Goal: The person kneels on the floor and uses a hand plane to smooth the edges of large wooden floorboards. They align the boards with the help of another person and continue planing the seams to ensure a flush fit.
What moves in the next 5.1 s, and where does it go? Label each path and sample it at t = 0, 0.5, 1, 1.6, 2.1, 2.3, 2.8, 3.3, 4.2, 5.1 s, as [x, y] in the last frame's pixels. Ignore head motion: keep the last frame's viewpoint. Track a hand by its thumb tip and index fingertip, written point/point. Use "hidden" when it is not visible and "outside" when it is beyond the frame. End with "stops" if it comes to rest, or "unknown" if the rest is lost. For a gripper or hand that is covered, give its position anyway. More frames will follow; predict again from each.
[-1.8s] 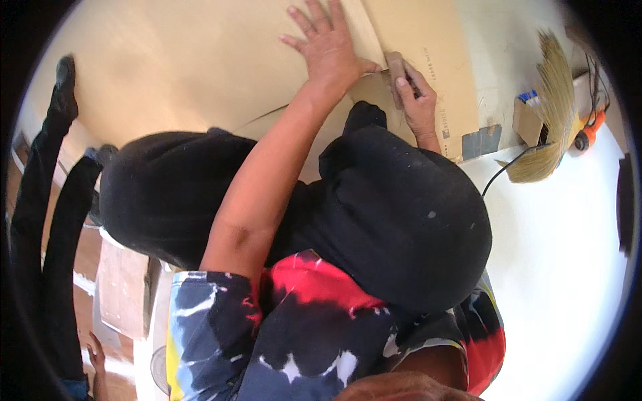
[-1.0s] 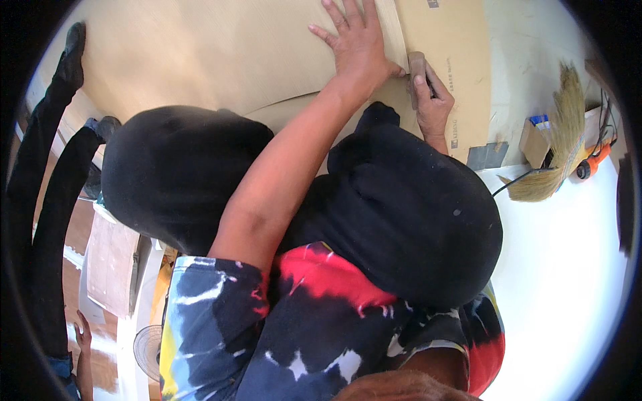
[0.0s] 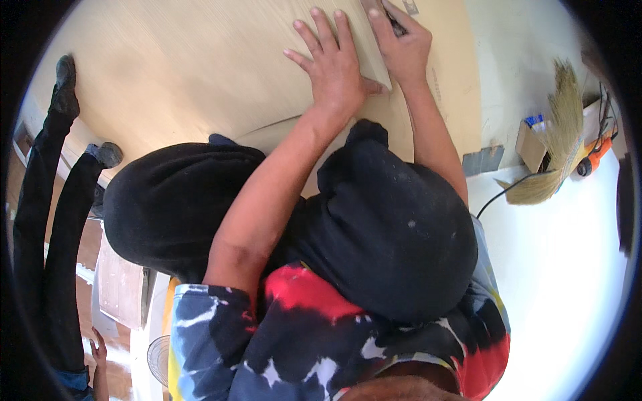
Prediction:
small wooden hand plane: [385, 17] [393, 54] [397, 87] [386, 42] [396, 84] [395, 81] [391, 55] [423, 12] [399, 63] [374, 23]
left hand: [375, 81]/[332, 15] [379, 89]/[332, 15] [376, 85]/[330, 13] [375, 87]/[332, 16] [373, 84]/[329, 15] [372, 83]/[328, 14] [374, 86]/[329, 17] [373, 93]/[350, 27] [330, 11]/outside outside
right hand: [370, 11]/outside outside [391, 88]/[399, 72] [380, 47]/[390, 36] [387, 89]/[396, 74] [386, 79]/[395, 64] [374, 50]/[386, 34] [428, 10]/[417, 1] [392, 65]/[396, 52] [359, 29]/[375, 8]

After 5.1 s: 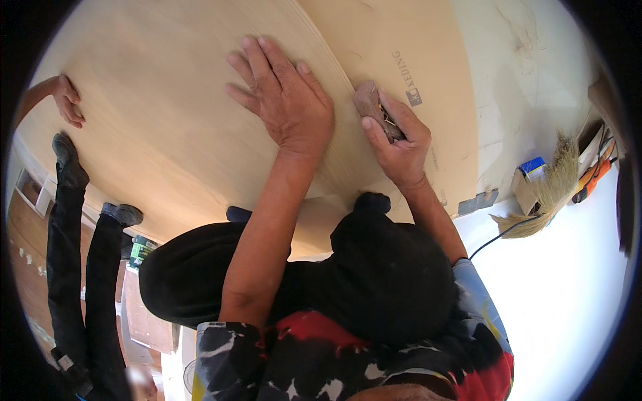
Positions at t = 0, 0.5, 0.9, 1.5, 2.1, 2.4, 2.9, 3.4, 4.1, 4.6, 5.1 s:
small wooden hand plane: [377, 112] [337, 15] [360, 67] [381, 128] [372, 102] [425, 75] [399, 26] outside [387, 141] [373, 106] [363, 85]
left hand: [305, 67]/[262, 42] [316, 75]/[280, 45] [310, 64]/[275, 35] outside outside outside outside [249, 3]/outside outside outside outside
right hand: [363, 121]/[379, 93] [318, 30]/[336, 5] outside [372, 135]/[382, 109] [356, 110]/[371, 83] [406, 79]/[417, 64] [391, 37]/[391, 8] [390, 20]/outside [375, 150]/[387, 118] [358, 117]/[372, 88] [348, 94]/[363, 66]

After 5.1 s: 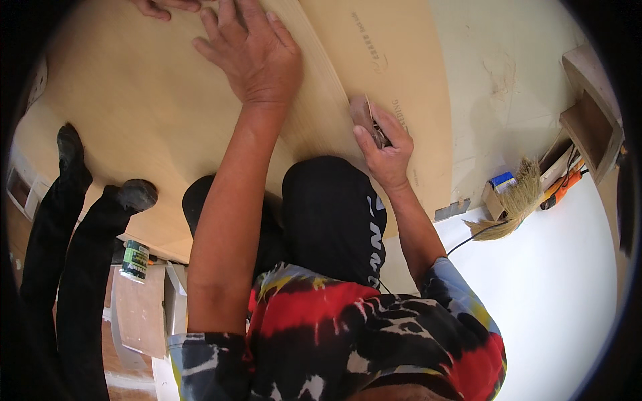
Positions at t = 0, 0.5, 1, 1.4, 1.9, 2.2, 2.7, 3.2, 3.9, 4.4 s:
small wooden hand plane: [368, 122] [354, 84] [321, 16] outside outside outside hidden hidden hidden [397, 168]
left hand: [267, 19]/outside [268, 21]/outside [279, 22]/outside [281, 30]/[252, 3] [284, 30]/[258, 1] [287, 36]/[262, 5] [292, 40]/[267, 9] [300, 49]/[277, 19] [304, 47]/[279, 15] [337, 85]/[331, 69]
right hand: [356, 129]/[369, 106] [338, 91]/[354, 66] [302, 20]/outside outside outside unknown

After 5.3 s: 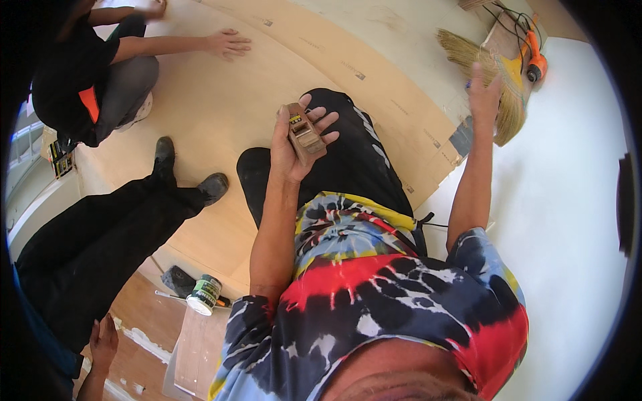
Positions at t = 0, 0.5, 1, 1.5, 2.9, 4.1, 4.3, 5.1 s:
small wooden hand plane: [304, 133] [326, 144] [394, 137] [385, 107] [352, 80] [318, 70] [315, 65] [275, 34]
left hand: [281, 108]/[311, 100] [306, 119]/[320, 117] [318, 87]/[323, 80] [295, 69]/[296, 57] [261, 44]/[250, 39] [288, 71]/[270, 65] [289, 73]/[270, 67] [294, 76]/[274, 68]
right hand: [473, 71]/[473, 68] [329, 154]/[331, 143] [391, 137]/[397, 130] [379, 106]/[386, 100] [341, 82]/[348, 78] [312, 73]/[316, 64] [309, 70]/[314, 61] [269, 39]/[277, 33]

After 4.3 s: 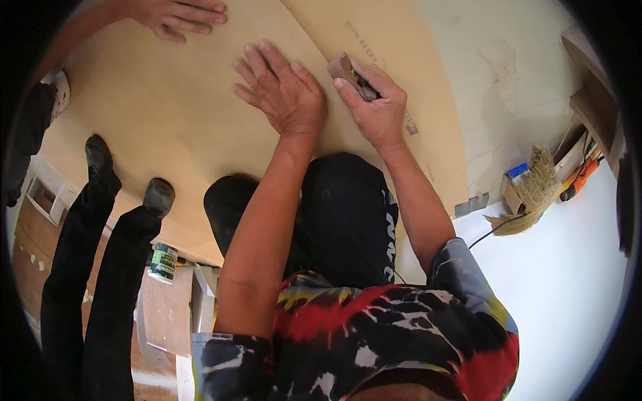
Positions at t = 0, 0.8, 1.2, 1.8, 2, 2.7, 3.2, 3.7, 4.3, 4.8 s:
small wooden hand plane: [352, 79] outside outside hidden hidden hidden hidden [448, 76] [454, 121] [454, 121]
left hand: [297, 67]/[264, 46] [305, 72]/[270, 50] [305, 72]/[272, 48] [314, 81]/[283, 56] [318, 81]/[288, 56] [331, 94]/[305, 69] [326, 91]/[295, 67] [336, 68]/[298, 46] [324, 61]/[337, 57] [335, 73]/[332, 63]
right hand: [339, 86]/[352, 65] outside outside unknown

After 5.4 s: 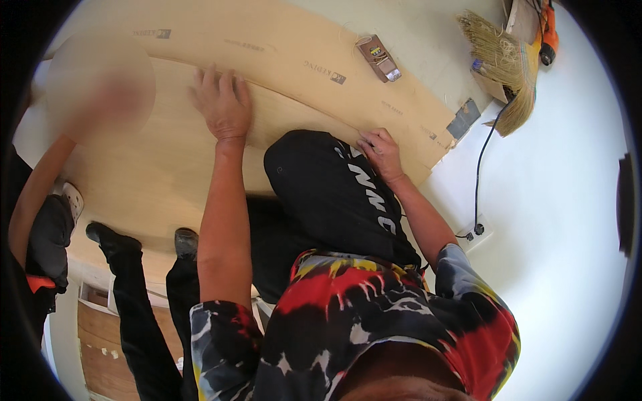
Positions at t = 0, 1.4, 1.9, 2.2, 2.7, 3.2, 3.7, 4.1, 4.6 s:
small wooden hand plane: [378, 58] [378, 58] [378, 58] [378, 58] [378, 58] [350, 46] [266, 161] [285, 172] [316, 128]
left hand: [242, 79]/[232, 71] [193, 79]/[173, 72] [191, 82]/[170, 74] [188, 86]/[169, 77] [185, 87]/[166, 78] [195, 75]/[174, 71] [187, 137]/[247, 94] [223, 132]/[255, 112] [277, 88]/[291, 82]
right hand: [364, 144]/[365, 138] [248, 85]/[249, 81] [245, 87]/[246, 82] [245, 90]/[245, 84] [359, 82]/[369, 52] [342, 46]/[347, 32] [282, 184]/[285, 160] [359, 126]/[350, 122] [319, 104]/[309, 84]

